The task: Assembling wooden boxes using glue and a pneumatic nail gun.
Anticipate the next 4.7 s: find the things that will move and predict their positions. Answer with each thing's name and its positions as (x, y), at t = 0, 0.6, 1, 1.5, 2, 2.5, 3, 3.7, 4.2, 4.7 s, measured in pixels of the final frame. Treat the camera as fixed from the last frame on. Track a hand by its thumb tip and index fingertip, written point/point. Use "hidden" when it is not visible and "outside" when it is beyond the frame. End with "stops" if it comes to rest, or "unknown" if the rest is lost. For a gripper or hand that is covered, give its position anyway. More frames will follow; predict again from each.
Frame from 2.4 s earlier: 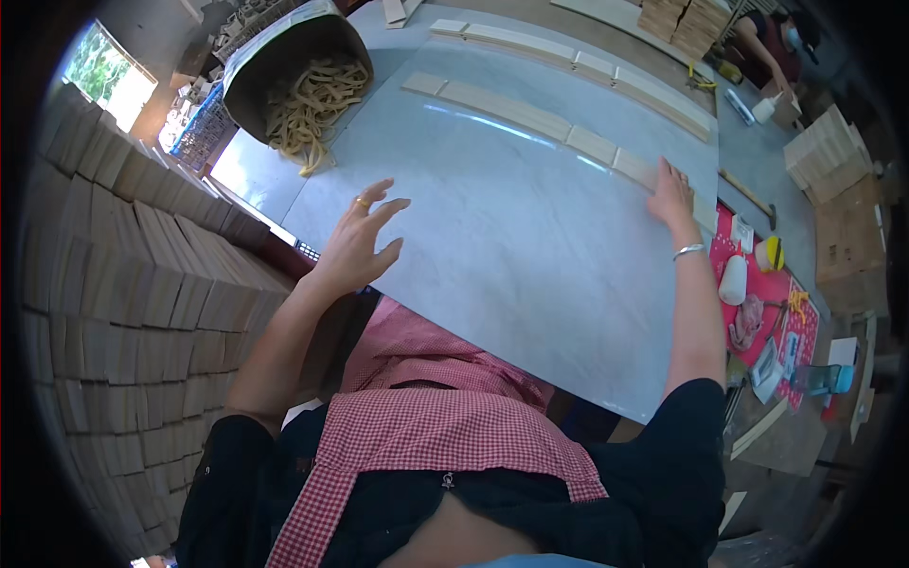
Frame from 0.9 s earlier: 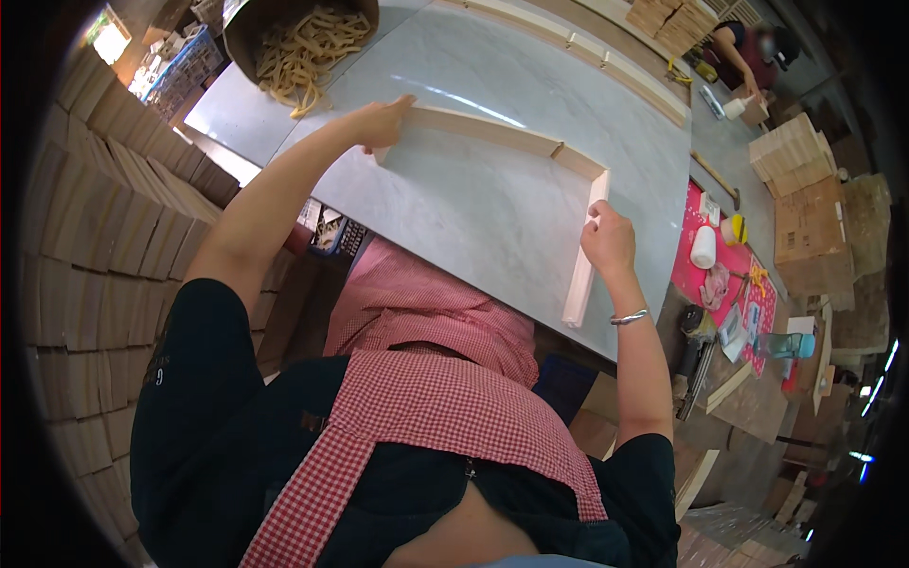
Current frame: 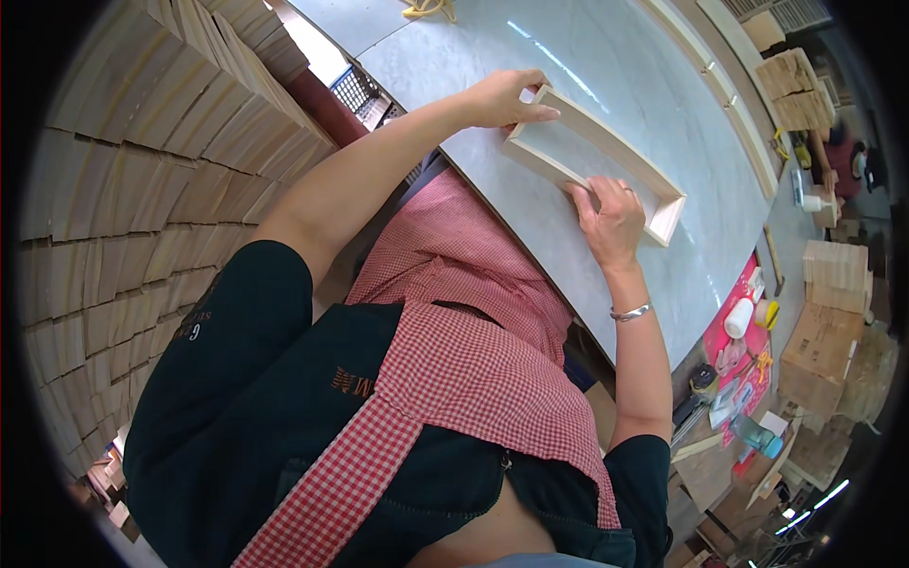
folding wooden box frame: (594, 163) (593, 166) (597, 160) (604, 167) (596, 166) (609, 229) (600, 230) (692, 272) (692, 272) (643, 225)
tan rubber band: hidden hidden hidden hidden hidden hidden hidden (657, 280) (654, 190) (616, 199)
left hand: (554, 119)/(544, 98) (555, 123)/(551, 100) (499, 160)/(519, 87) (480, 164)/(525, 97) (485, 153)/(517, 93) (513, 198)/(572, 141) (463, 41)/(454, 33) (642, 257)/(673, 249) (555, 125)/(533, 86) (491, 180)/(516, 129)
right hand: (572, 188)/(588, 196) (575, 191)/(592, 198) (630, 226)/(672, 200) (643, 242)/(682, 193) (638, 255)/(670, 202) (634, 323)/(682, 277) (640, 323)/(684, 281) (624, 310)/(642, 300) (664, 322)/(694, 326) (628, 319)/(666, 298)

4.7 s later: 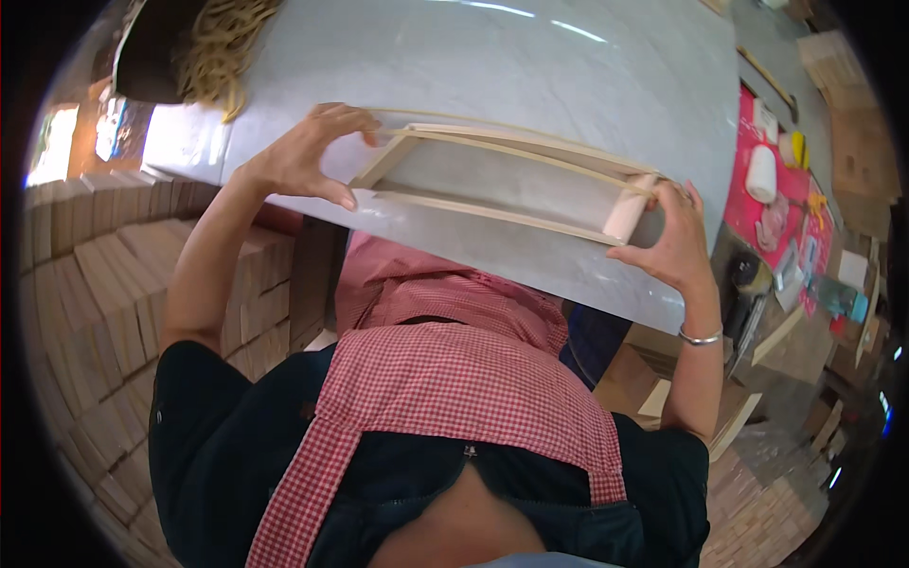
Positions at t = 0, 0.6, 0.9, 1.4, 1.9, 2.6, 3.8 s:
folding wooden box frame: (504, 182) (489, 193) (493, 188) (487, 182) (488, 185) (501, 172) (523, 159)
tan rubber band: (511, 136) (529, 149) (526, 154) (499, 200) (501, 199) (516, 185) (537, 104)
left hand: (361, 215)/(369, 138) (376, 213)/(410, 132) (379, 199)/(401, 144) (388, 185)/(377, 177) (389, 172)/(381, 167) (403, 160)/(425, 125) (402, 110)/(409, 81)
right hand: (614, 254)/(649, 208) (628, 241)/(654, 202) (625, 241)/(650, 205) (620, 241)/(643, 258) (623, 238)/(643, 265) (628, 230)/(642, 245) (668, 160)/(666, 152)

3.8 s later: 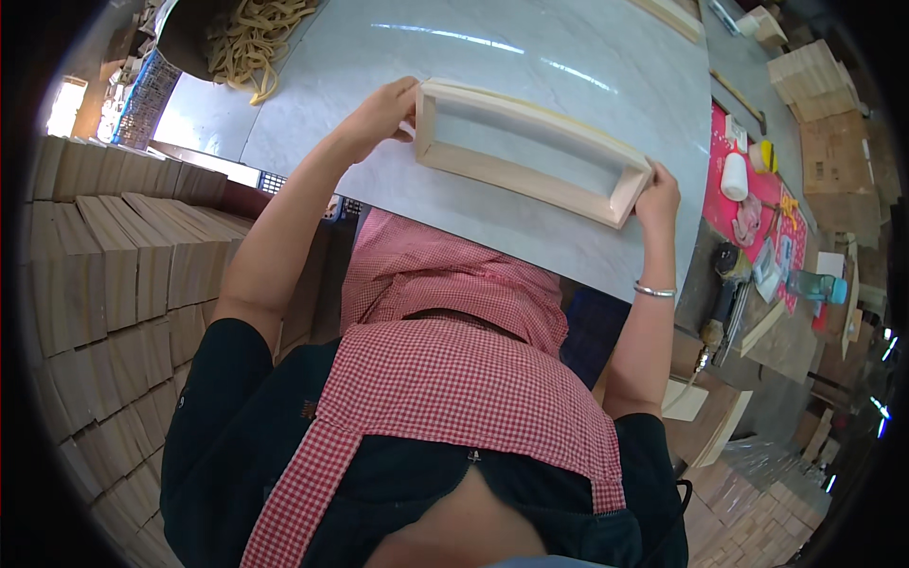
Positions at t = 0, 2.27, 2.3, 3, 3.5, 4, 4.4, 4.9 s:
folding wooden box frame: (528, 152) (535, 138) (532, 138) (528, 134) (524, 134) (524, 134) (511, 116) (519, 122)
white glue bottle with red nozzle: (734, 176) (734, 176) (734, 176) (734, 176) (732, 171) (775, 172) (562, 155) (513, 138)
left hand: (423, 109)/(429, 87) (506, 156)/(505, 97) (542, 172)/(536, 118) (611, 201)/(598, 185) (586, 225)/(618, 203) (434, 140)/(408, 87) (442, 146)/(430, 110) (446, 147)/(437, 111)
right hand: (646, 161)/(644, 156) (599, 207)/(630, 134) (599, 207)/(628, 134) (605, 210)/(619, 144) (720, 170)/(744, 167) (773, 185)/(776, 189) (556, 168)/(595, 139) (500, 152)/(542, 115)

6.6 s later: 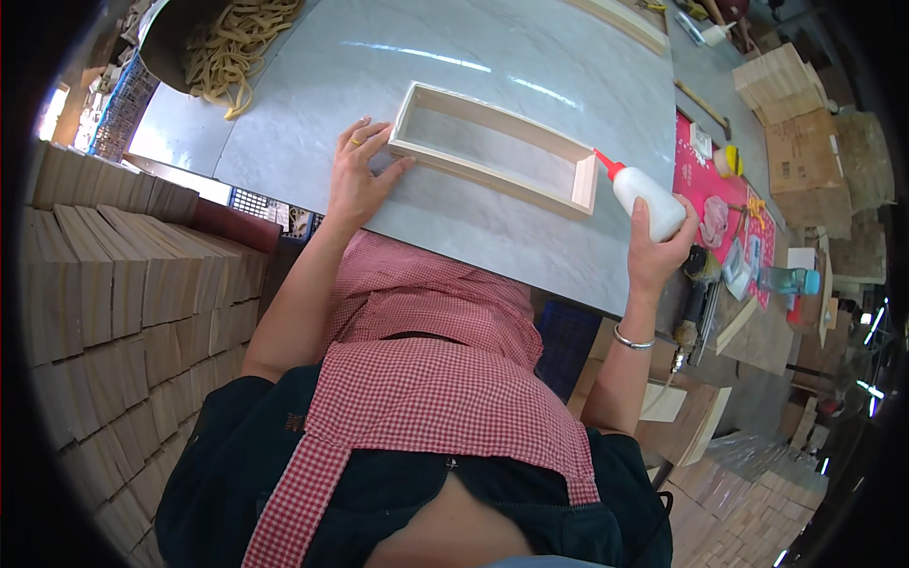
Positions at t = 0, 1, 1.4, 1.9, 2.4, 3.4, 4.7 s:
folding wooden box frame: (494, 146) (498, 139) (498, 139) (493, 148) (492, 146) (453, 133) (485, 180)
white glue bottle with red nozzle: (645, 199) (493, 179) (507, 183) (607, 243) (660, 259) (700, 181) (700, 181)
thin rectangular wooden panel: hidden hidden hidden hidden hidden (676, 394) (486, 133)
left hand: (404, 162)/(397, 131) (412, 162)/(403, 127) (412, 162)/(402, 127) (407, 161)/(397, 129) (397, 163)/(392, 130) (365, 157)/(347, 126) (397, 126)/(412, 115)
right hand: (638, 203)/(674, 197) (486, 191)/(534, 161) (498, 193)/(545, 164) (602, 247)/(640, 233) (663, 257)/(688, 257) (667, 376)/(658, 400) (562, 206)/(568, 131)

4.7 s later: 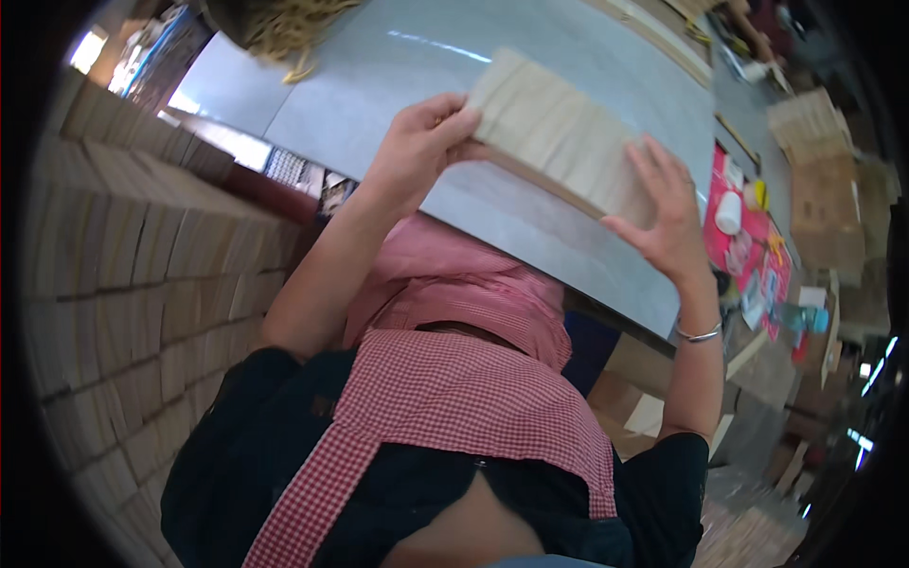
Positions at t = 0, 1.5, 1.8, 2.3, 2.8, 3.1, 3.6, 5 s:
folding wooden box frame: (547, 182) (547, 183) (547, 182) (546, 184) (584, 199) (535, 177) (535, 172) (577, 202)
thin rectangular wooden panel: (561, 138) (558, 147) (568, 151) (569, 153) (587, 159) (556, 153) (553, 149) (582, 165)
yellow pneumatic nail gun: (724, 294) (724, 294) (724, 294) (724, 294) (721, 302) (718, 301) (711, 274) (682, 241)
left hand: (479, 116)/(490, 108) (447, 134)/(444, 128) (448, 130)/(443, 123) (443, 134)/(437, 129) (560, 178)/(559, 140) (595, 209)/(594, 174) (603, 202)/(600, 174) (536, 168)/(538, 132)
right hand: (613, 216)/(629, 147) (658, 201)/(661, 188) (635, 235)/(636, 231) (625, 234)/(626, 239) (713, 310)/(733, 308) (703, 322)/(720, 322) (695, 293)/(704, 291) (665, 265)/(673, 262)

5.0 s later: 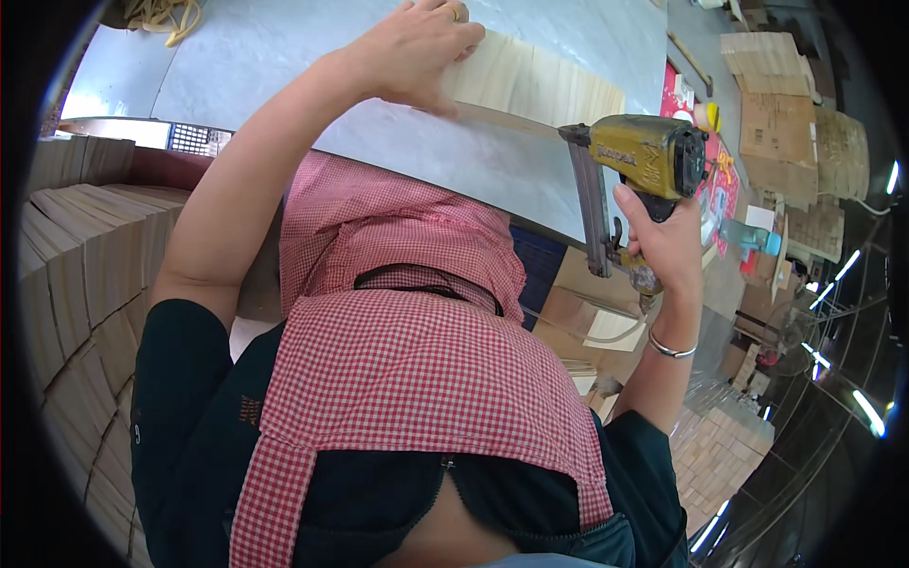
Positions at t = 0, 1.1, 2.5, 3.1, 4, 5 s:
folding wooden box frame: (514, 124) (500, 118) (526, 121) (501, 71) (500, 76) (498, 85)
thin rectangular wooden panel: (518, 81) (523, 78) (567, 87) (517, 37) (542, 55) (540, 60)
yellow pneumatic nail gun: (639, 168) (632, 162) (641, 156) (665, 186) (613, 231) (607, 230)
left hand: (462, 87)/(463, 45) (432, 94)/(439, 49) (494, 120)/(541, 58) (493, 168)/(480, 99) outside outside
right hand: (621, 194)/(628, 189) (610, 185)/(619, 190) (617, 190)/(624, 183) (644, 224)/(651, 206) (582, 251)/(593, 242) (576, 248)/(598, 230)

